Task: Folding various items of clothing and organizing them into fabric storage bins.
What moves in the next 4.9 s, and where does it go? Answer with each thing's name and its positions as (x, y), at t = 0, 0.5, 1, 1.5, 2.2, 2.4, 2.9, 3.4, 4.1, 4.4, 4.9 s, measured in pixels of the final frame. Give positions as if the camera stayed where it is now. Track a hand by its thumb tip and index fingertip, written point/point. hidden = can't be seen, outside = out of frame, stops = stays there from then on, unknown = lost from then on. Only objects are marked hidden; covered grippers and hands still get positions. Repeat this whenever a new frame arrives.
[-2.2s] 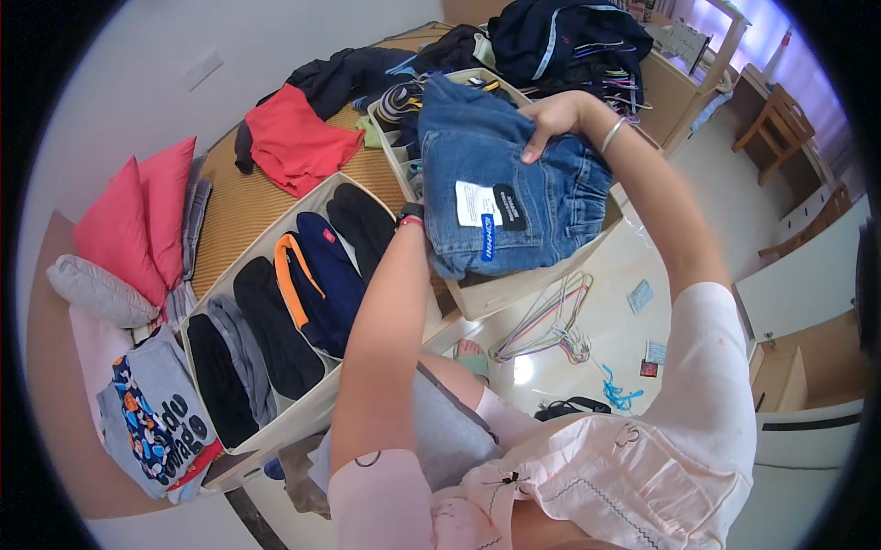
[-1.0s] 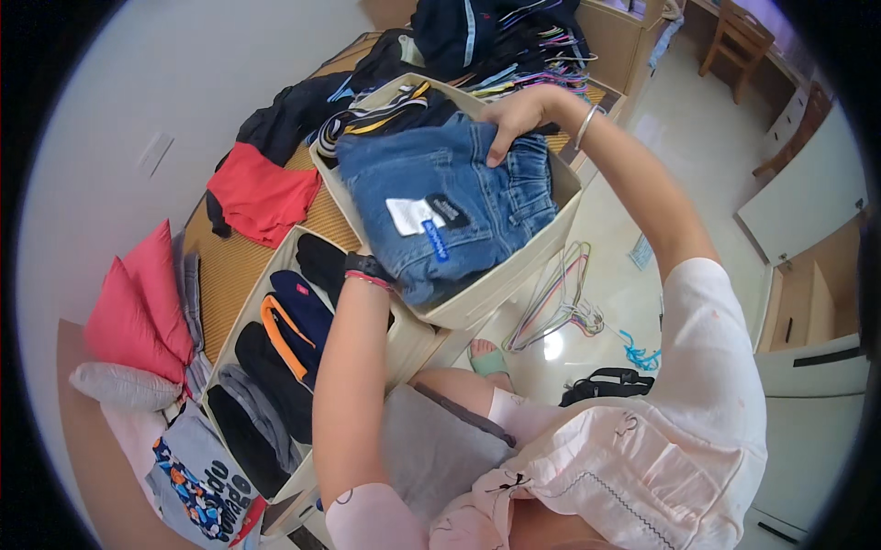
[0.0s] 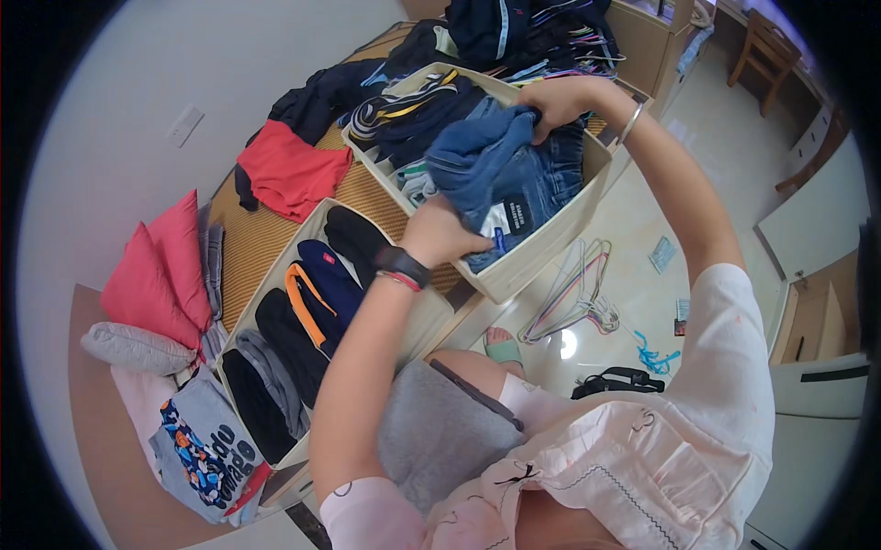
blue denim jeans: (502, 179) (533, 217) (534, 232) (535, 239) (561, 218) stops
navy track pants with light blue stripe: hidden (472, 218) (472, 218) (472, 218) (472, 218) (472, 218) (472, 218) (472, 218) (472, 218) (490, 213) (477, 215)
left hand: (488, 243)/(463, 186) (502, 267)/(508, 247) (490, 230)/(492, 230) (541, 218)/(507, 224) (553, 265)/(554, 254) (547, 265)/(546, 259) (545, 264)/(543, 252) (539, 268)/(535, 242) stops
right hand: (542, 143)/(516, 128) (575, 177)/(552, 170) (561, 206)/(553, 207) (546, 202)/(541, 211) (509, 216)/(495, 220) (509, 221)/(492, 223) (534, 181)/(519, 178) (526, 197)/(508, 186) (531, 215)/(497, 200) (528, 221)/(500, 198) (515, 216)/(493, 206)

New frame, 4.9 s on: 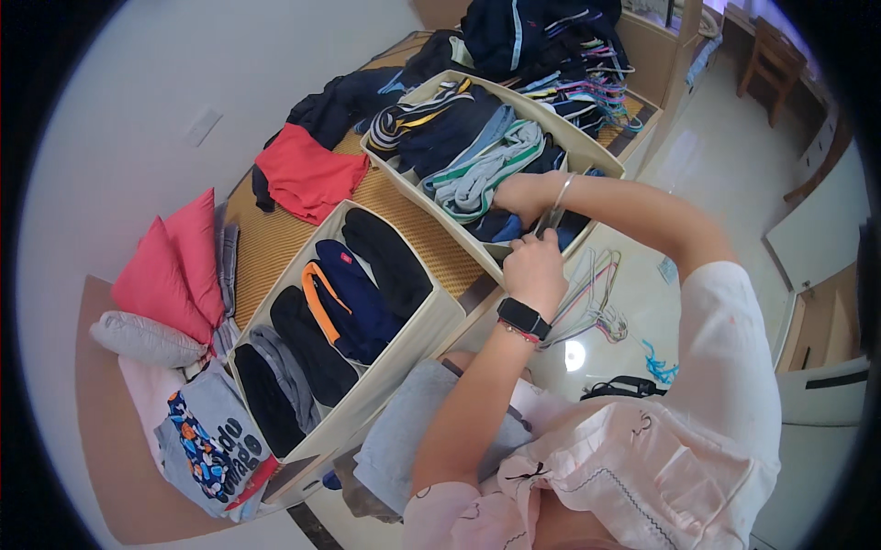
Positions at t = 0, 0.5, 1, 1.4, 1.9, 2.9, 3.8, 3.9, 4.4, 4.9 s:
plain blue pants: (507, 227) (499, 128) (344, 118) (197, 379) (227, 512) (345, 538) (358, 539) (355, 528) (359, 516) (306, 537)
navy track pants with light blue stripe: (491, 220) (444, 106) (504, 100) (384, 323) (351, 259) (349, 273) stops
left hand: (546, 270)/(545, 247) (563, 262)/(536, 226) (490, 209)/(422, 183) (214, 369)/(207, 351) (212, 501)/(206, 471) (326, 421)/(336, 396) (354, 431)/(348, 406) (336, 454)/(334, 427) (356, 473)/(348, 457) (267, 497)/(257, 484)
right hand: (528, 223)/(507, 212) (512, 98)/(498, 59) outside (279, 194)/(298, 221) (341, 224)/(340, 202) (402, 351)/(371, 348) (397, 409)/(394, 404) (409, 395)/(405, 389) (424, 389)/(415, 363) (498, 313)/(482, 315)

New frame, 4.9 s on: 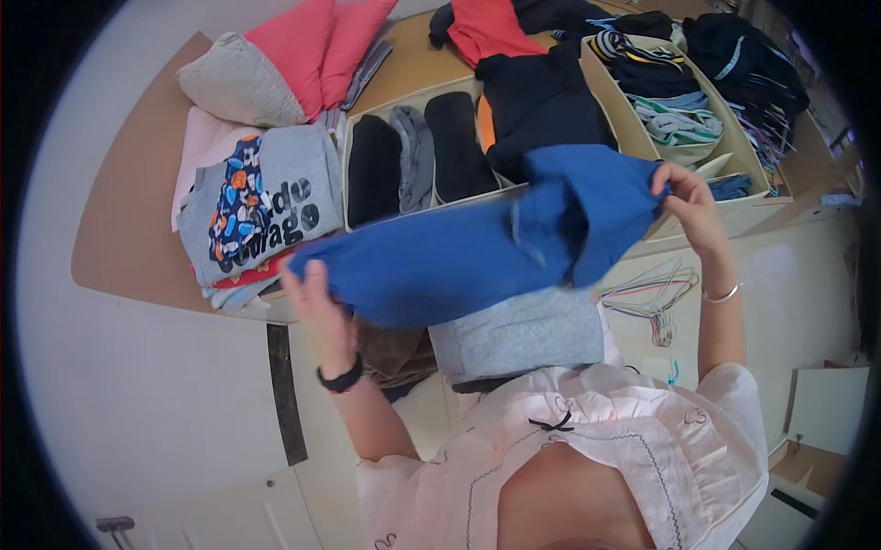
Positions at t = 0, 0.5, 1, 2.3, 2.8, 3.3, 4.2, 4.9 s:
plain blue pants: (475, 247) (463, 224) (405, 196) (435, 173) (467, 209) (393, 203) (615, 200) (586, 200)
left hand: (312, 259)/(304, 244) (251, 81)/(235, 47) unknown
right hand: (659, 209)/(652, 199) (617, 188)/(610, 174) (515, 201)/(496, 156) (628, 133)/(607, 129) (647, 106)/(657, 104) (441, 233)/(439, 202) (612, 175)/(586, 102) (589, 197)/(585, 103)

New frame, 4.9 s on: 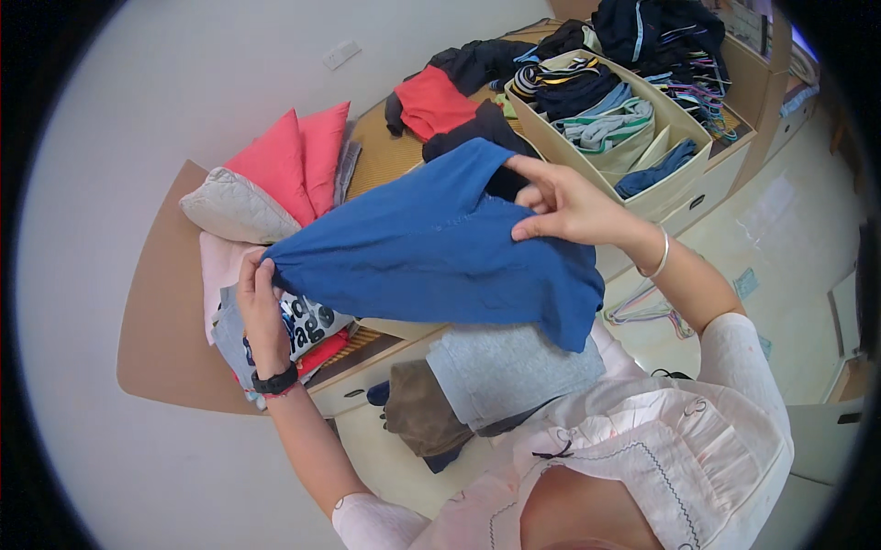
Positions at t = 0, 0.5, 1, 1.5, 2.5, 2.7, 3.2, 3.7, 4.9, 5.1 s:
plain blue pants: (440, 254) (386, 292) (306, 415) (405, 404) (382, 387) stops
navy track pants with light blue stripe: (482, 132) (482, 132) (482, 132) (482, 132) (452, 170) (465, 178) (421, 214) (401, 232) (453, 260) (455, 254)
left hand: (265, 258)/(272, 248) (414, 245)/(406, 218) (245, 447)/(237, 441) (384, 394)/(369, 391) (400, 355)/(397, 346) (425, 332)/(423, 319) (431, 209)/(461, 181) (294, 342)/(302, 316) (359, 343)/(367, 324) (343, 346)/(352, 327)
right hand: (518, 236)/(494, 159) (456, 247)/(427, 223) (568, 160)/(556, 146) (662, 118)/(657, 103) (501, 208)/(484, 189) (488, 146)/(487, 135) (449, 158)/(445, 171) (534, 46)/(526, 57) (547, 195)/(528, 180) (553, 129)/(542, 126)

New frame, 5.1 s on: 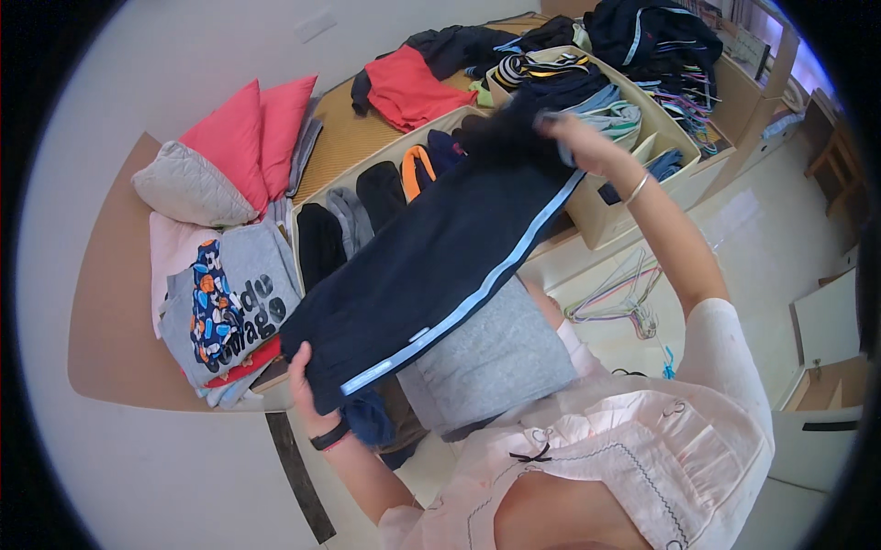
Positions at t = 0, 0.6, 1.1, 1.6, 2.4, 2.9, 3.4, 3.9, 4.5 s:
navy track pants with light blue stripe: (434, 254) (456, 262) (402, 305) (487, 232) (488, 238) (472, 368) (479, 350) (480, 351) (472, 359)
left hand: (297, 348)/(307, 326) (273, 389)/(284, 367) (247, 385)/(257, 353) (440, 180)/(455, 173) (418, 277)/(422, 262) (417, 405)/(411, 373) (438, 401)/(399, 361) (435, 426)/(377, 384) (431, 454)/(434, 444)
right hand: (541, 122)/(528, 118) (636, 102)/(618, 102) (492, 299)/(456, 264) (565, 166)/(541, 182) (557, 167)/(545, 169) (559, 316)/(539, 308) (535, 294)/(534, 274) (543, 321)/(545, 281) (530, 316)/(535, 274)

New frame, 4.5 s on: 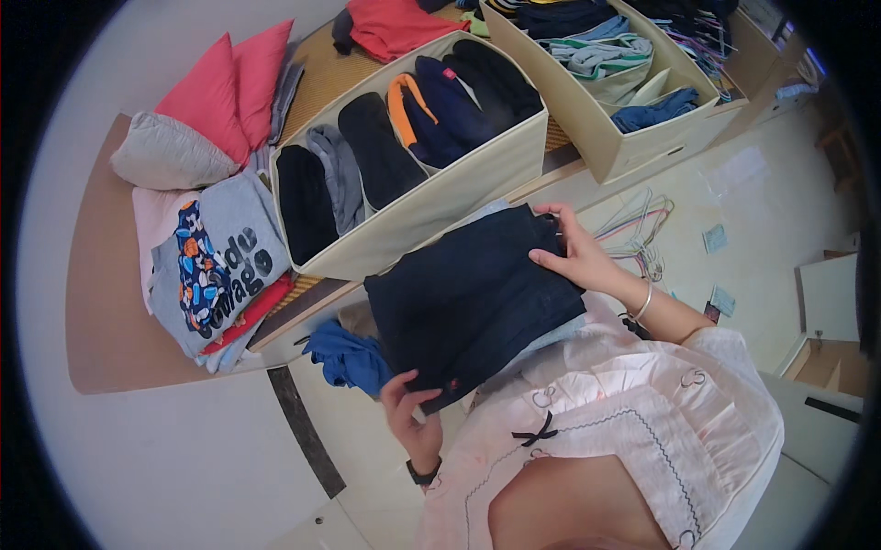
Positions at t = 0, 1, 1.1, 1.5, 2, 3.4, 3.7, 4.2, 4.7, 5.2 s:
navy track pants with light blue stripe: (471, 302) (503, 278) (500, 277) (498, 278) (501, 311) stops
gray sweatpants with green trim: (599, 55) (599, 55) (586, 56) (583, 62) (595, 10) (408, 185) (395, 193) (404, 180) (486, 182) (507, 164)
left hand: (431, 406)/(433, 396) (376, 338)/(371, 327) (375, 339)/(372, 329) (377, 345)/(371, 336) (360, 355)/(358, 342) (394, 227)/(377, 203) (406, 225)/(335, 203) (396, 226)/(294, 194) (378, 286)/(323, 242) (465, 265)/(448, 223)
right hand: (534, 253)/(539, 207) (594, 76)/(587, 41) (592, 76)/(584, 47) (594, 87)/(571, 49) (612, 16)/outside (436, 216)/(434, 152) (474, 317)/(415, 177) (526, 101)/(500, 59) (629, 49)/(611, 34) (622, 74)/(612, 54)

